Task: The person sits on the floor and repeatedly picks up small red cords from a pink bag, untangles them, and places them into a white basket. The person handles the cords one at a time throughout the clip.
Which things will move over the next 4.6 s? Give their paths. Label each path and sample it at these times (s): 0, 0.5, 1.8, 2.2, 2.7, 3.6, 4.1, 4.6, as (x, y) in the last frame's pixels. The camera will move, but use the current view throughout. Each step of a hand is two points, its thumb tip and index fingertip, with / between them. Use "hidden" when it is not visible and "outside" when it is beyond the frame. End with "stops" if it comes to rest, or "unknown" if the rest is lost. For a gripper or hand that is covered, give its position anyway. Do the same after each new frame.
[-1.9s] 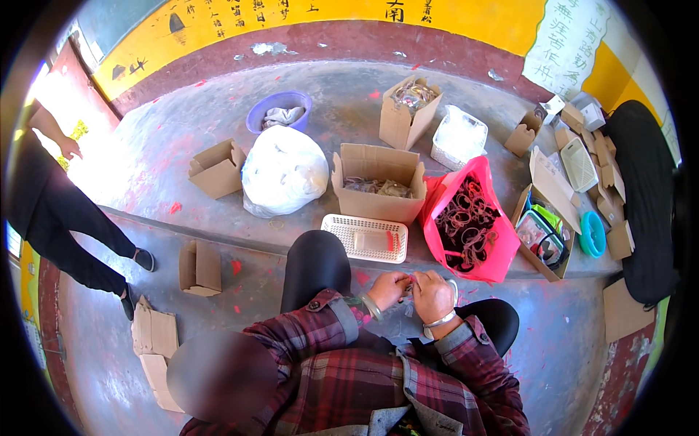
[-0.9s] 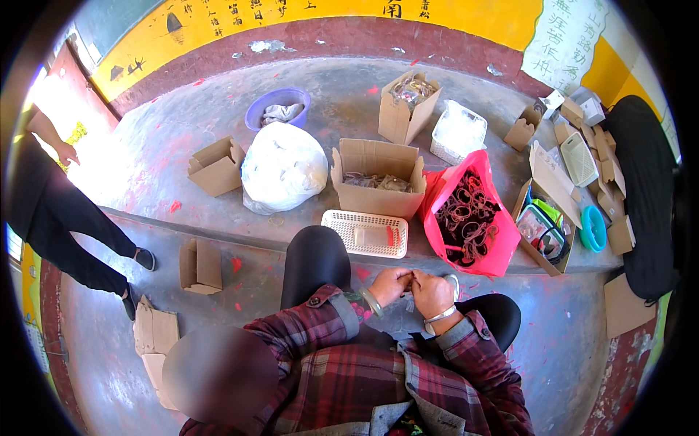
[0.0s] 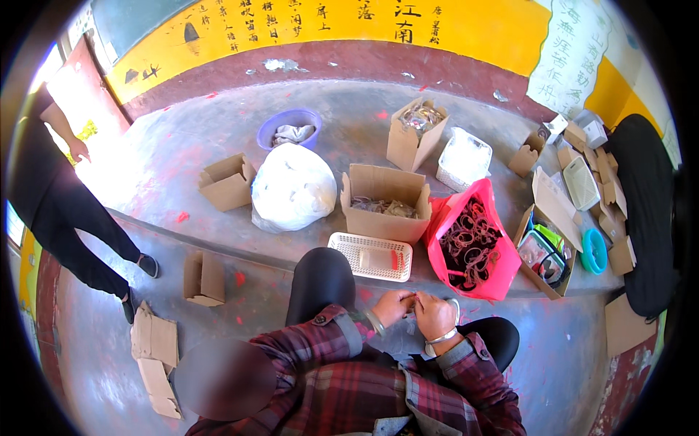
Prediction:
small clear packet with beaded cord: (411, 313) (410, 312) (413, 304) (414, 302) (416, 299) (406, 297) (412, 302) (414, 297)
left hand: (416, 298)/(419, 301) (415, 298)/(417, 299) (412, 299)/(417, 294) (411, 305)/(416, 299) (415, 297)/(419, 292) (404, 285)/(410, 285) (407, 287)/(413, 290) (406, 282)/(413, 283)
right hand: (419, 301)/(423, 301) (418, 300)/(421, 299) (416, 302)/(419, 295) (418, 302)/(421, 303) (426, 294)/(429, 296) (537, 361)/(535, 360) (533, 368)/(531, 372) (427, 289)/(426, 286)

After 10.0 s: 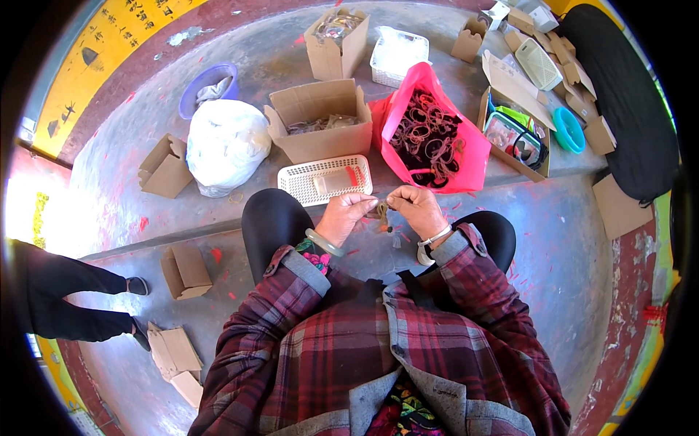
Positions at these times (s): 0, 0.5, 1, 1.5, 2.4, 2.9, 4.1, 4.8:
small clear packet with beaded cord: (383, 216) (380, 213) (382, 217) (381, 215) (380, 220) (384, 210) (383, 211) (352, 168)
left hand: (373, 201)/(378, 202) (372, 198)/(377, 201) (374, 200)/(379, 202) (370, 199)/(374, 202) (373, 207)/(376, 209) (362, 190)/(373, 197) (376, 211)/(380, 214) (331, 177)/(337, 177)
right hand: (390, 200)/(389, 202) (387, 198)/(386, 198) (385, 203)/(385, 205) (388, 200)/(387, 204) (386, 209)/(386, 209) (396, 195)/(395, 200) (395, 197)/(394, 200) (412, 181)/(403, 181)

